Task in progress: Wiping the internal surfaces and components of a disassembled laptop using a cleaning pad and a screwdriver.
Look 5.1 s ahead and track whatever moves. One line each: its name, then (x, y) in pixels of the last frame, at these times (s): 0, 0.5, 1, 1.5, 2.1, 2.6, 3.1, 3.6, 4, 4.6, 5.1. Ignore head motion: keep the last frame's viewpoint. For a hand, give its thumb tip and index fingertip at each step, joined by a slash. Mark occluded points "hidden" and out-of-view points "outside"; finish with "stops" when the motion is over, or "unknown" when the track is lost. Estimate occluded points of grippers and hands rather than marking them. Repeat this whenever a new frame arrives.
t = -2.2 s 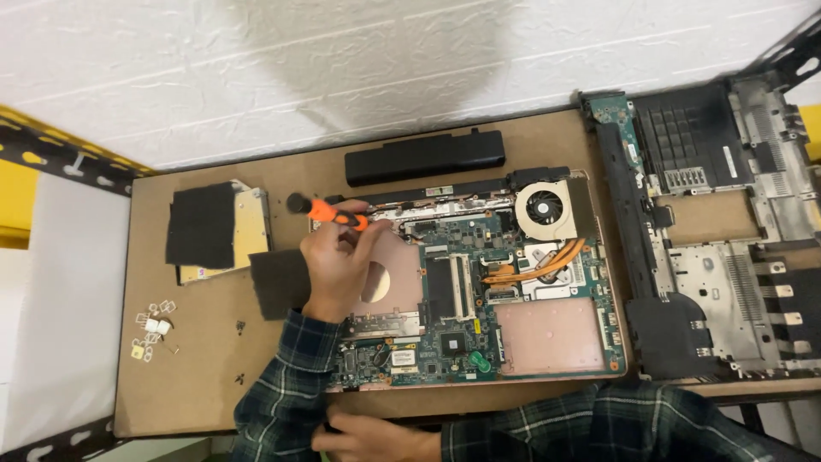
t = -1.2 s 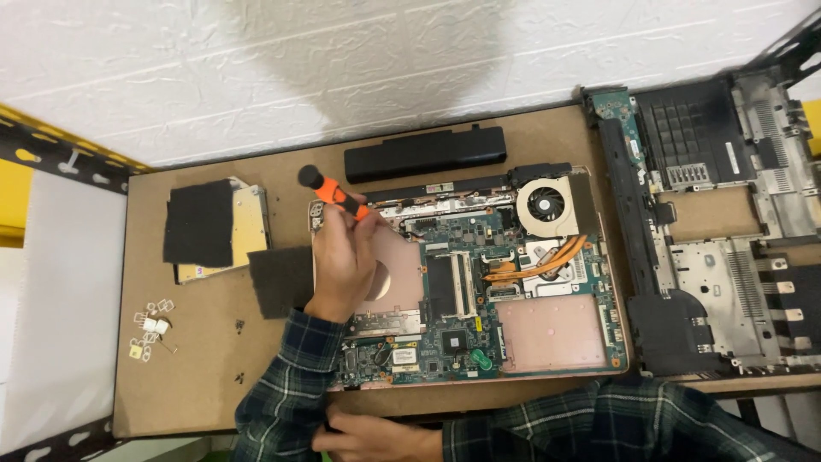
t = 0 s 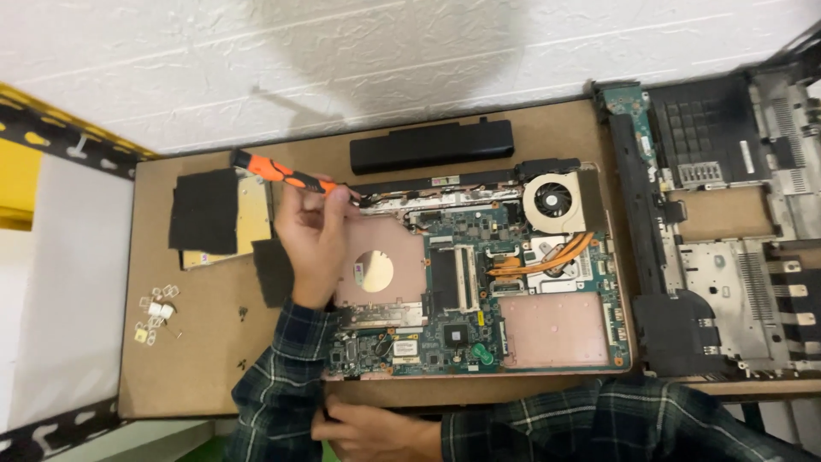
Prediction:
orange and black screwdriver: (290, 177) (167, 287) (278, 340) (303, 351) (319, 348) (337, 357) (336, 360) (336, 359) (332, 360) (260, 378) (243, 386)
left hand: (338, 187)/(331, 185) (228, 258)/(219, 256) (300, 308)/(299, 298) (314, 310)/(313, 305) (321, 309)/(320, 297) (337, 315)/(332, 302) (336, 317)/(329, 302) (333, 317)/(330, 304) (330, 316)/(327, 307) (282, 335)/(276, 328) (267, 356)/(274, 331)
right hand: (336, 444)/(332, 424) (334, 448)/(322, 423) (285, 439)/(299, 440) (354, 206)/(364, 187) (361, 192)/(377, 190) (374, 183)/(376, 188) (375, 185)/(374, 190) (381, 187)/(380, 189) (384, 191)/(385, 190) (486, 214)/(447, 176) (599, 352)/(638, 285)

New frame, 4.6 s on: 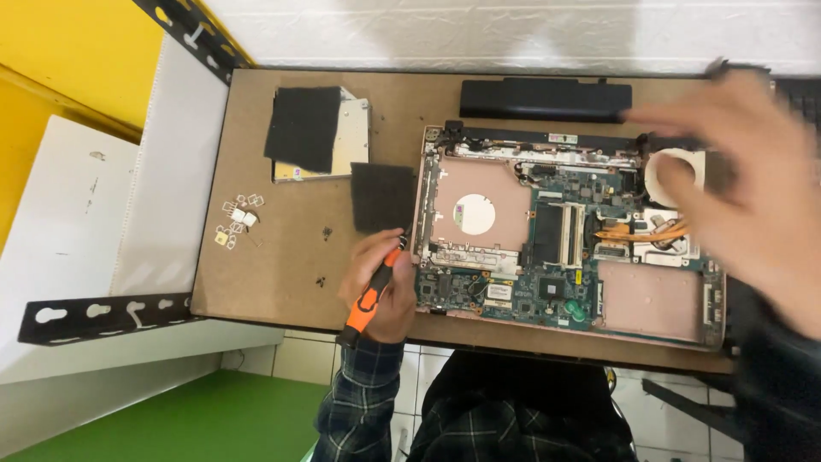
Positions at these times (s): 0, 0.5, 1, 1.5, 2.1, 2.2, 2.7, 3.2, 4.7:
orange and black screwdriver: (373, 290) (358, 293) (372, 317) (404, 317) (401, 315) (400, 315) (402, 303) (410, 293) (409, 296)
open pink laptop with exposed motherboard: (568, 234) (568, 234) (567, 236) (561, 227) (559, 226) (557, 227) (552, 233) stops
left hand: (400, 252)/(395, 244) (386, 269)/(392, 247) (388, 284)/(395, 280) (409, 282)/(415, 278) (404, 273)/(411, 274) (409, 273)/(407, 269) (406, 265)/(411, 261) (417, 262)/(422, 253) (459, 310)/(433, 256)
right hand: (660, 155)/(629, 110) (697, 322)/(752, 262) (650, 347)/(710, 282) (641, 332)/(688, 289) (636, 332)/(684, 296) (637, 333)/(684, 298) (633, 336)/(683, 301) (636, 331)/(678, 296) (693, 334)/(729, 301)

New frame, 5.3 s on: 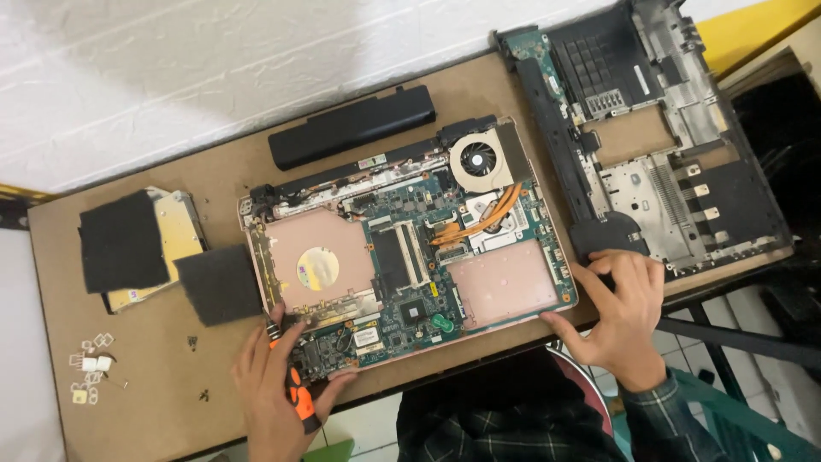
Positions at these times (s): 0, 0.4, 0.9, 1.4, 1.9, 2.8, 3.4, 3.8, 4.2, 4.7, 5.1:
right hand: (542, 312)/(568, 270) (543, 312)/(566, 271) (542, 313)/(565, 270) (541, 313)/(569, 277) (541, 311)/(571, 284) (550, 316)/(590, 265) (526, 320)/(499, 255) (527, 327)/(499, 253) (521, 316)/(496, 254) (523, 328)/(495, 253) (535, 327)/(497, 255)

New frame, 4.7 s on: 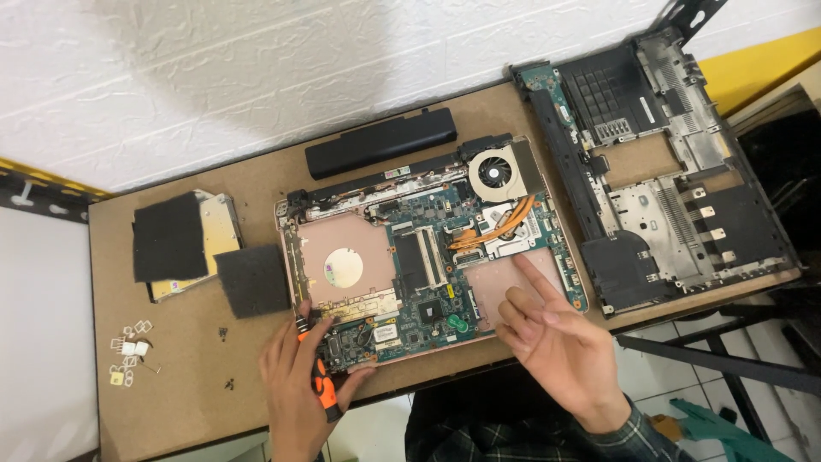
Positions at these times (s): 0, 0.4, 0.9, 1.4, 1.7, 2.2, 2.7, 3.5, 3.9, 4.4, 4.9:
right hand: (537, 317)/(511, 255) (549, 318)/(513, 256) (527, 336)/(529, 310) (538, 310)/(537, 315) (538, 311)/(540, 317) (538, 315)/(539, 318) (539, 317)/(541, 319) (525, 315)/(525, 319) (521, 319)/(525, 320) (515, 317)/(522, 319) (512, 315)/(521, 314)

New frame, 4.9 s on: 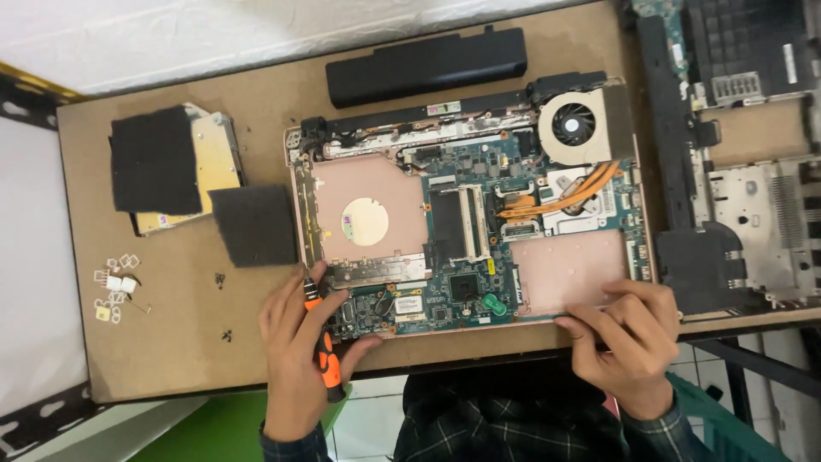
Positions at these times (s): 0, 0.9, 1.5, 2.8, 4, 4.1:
orange and black screwdriver: (323, 341) (323, 336) (321, 338) (324, 339) (314, 351) (311, 353)
black laptop bottom cover: (750, 148) (750, 148) (750, 148) (750, 148) (759, 150) (771, 144)
left hand: (379, 337)/(346, 293) (382, 336)/(346, 292) (379, 338)/(344, 293) (383, 337)/(347, 295) (358, 333)/(334, 305) (356, 337)/(331, 309)
right hand: (560, 310)/(570, 309) (559, 306)/(571, 305) (557, 311)/(566, 304) (572, 310)/(579, 305) outside outside

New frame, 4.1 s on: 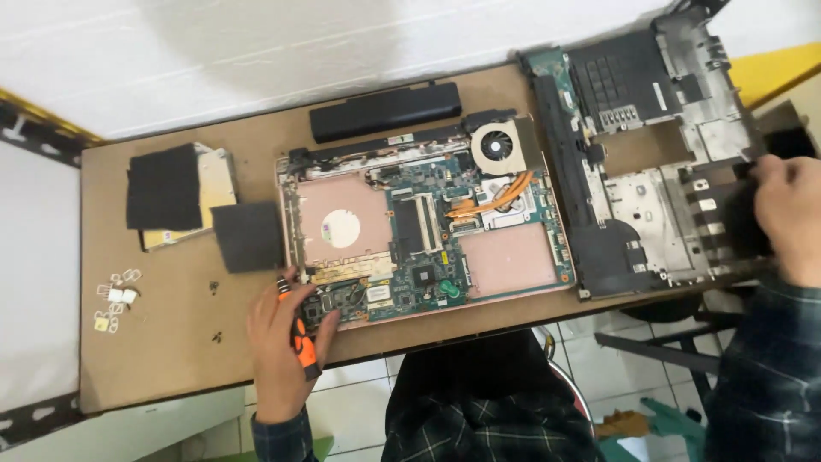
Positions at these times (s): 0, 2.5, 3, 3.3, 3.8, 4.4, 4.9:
orange and black screwdriver: (298, 327) (180, 224) (169, 243) (205, 261) (406, 269) (499, 268) (578, 350)
black cleaning pad: (248, 236) (203, 216) (200, 231) (270, 254) (435, 249) (451, 320) (507, 319)
black laptop bottom cover: (649, 157) (616, 164) stops
left hand: (336, 314)/(315, 289) (198, 258)/(195, 217) (183, 275)/(192, 234) (264, 265)/(241, 226) (404, 274)/(415, 268) (420, 355)/(394, 260) (244, 238)/(260, 223)

